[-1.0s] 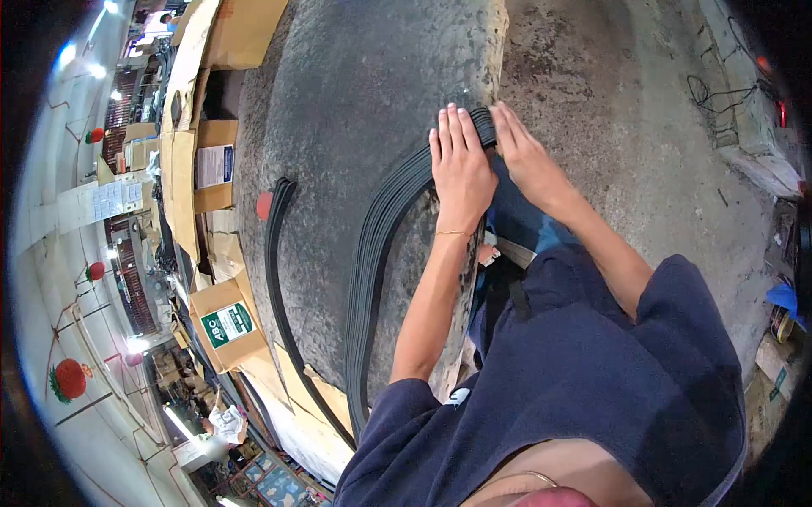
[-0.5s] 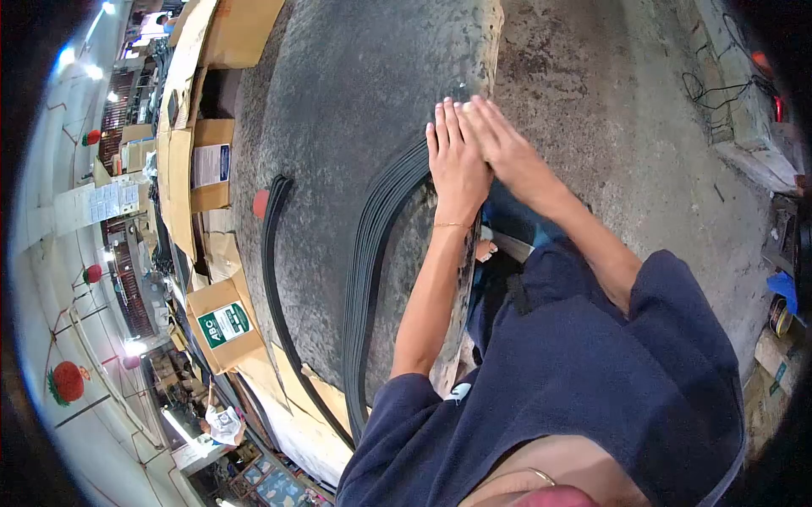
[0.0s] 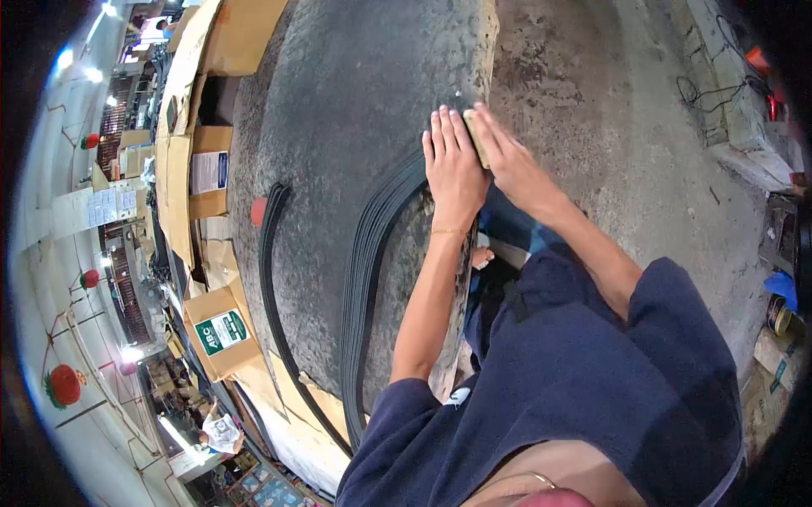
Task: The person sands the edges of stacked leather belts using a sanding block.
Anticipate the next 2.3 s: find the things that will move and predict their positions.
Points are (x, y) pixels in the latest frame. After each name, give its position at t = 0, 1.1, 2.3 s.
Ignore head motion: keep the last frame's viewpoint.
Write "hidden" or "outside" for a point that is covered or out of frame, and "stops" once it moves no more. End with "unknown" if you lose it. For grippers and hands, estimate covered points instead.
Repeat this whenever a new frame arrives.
pale yellow sanding block: (477, 137) (481, 135) (473, 114)

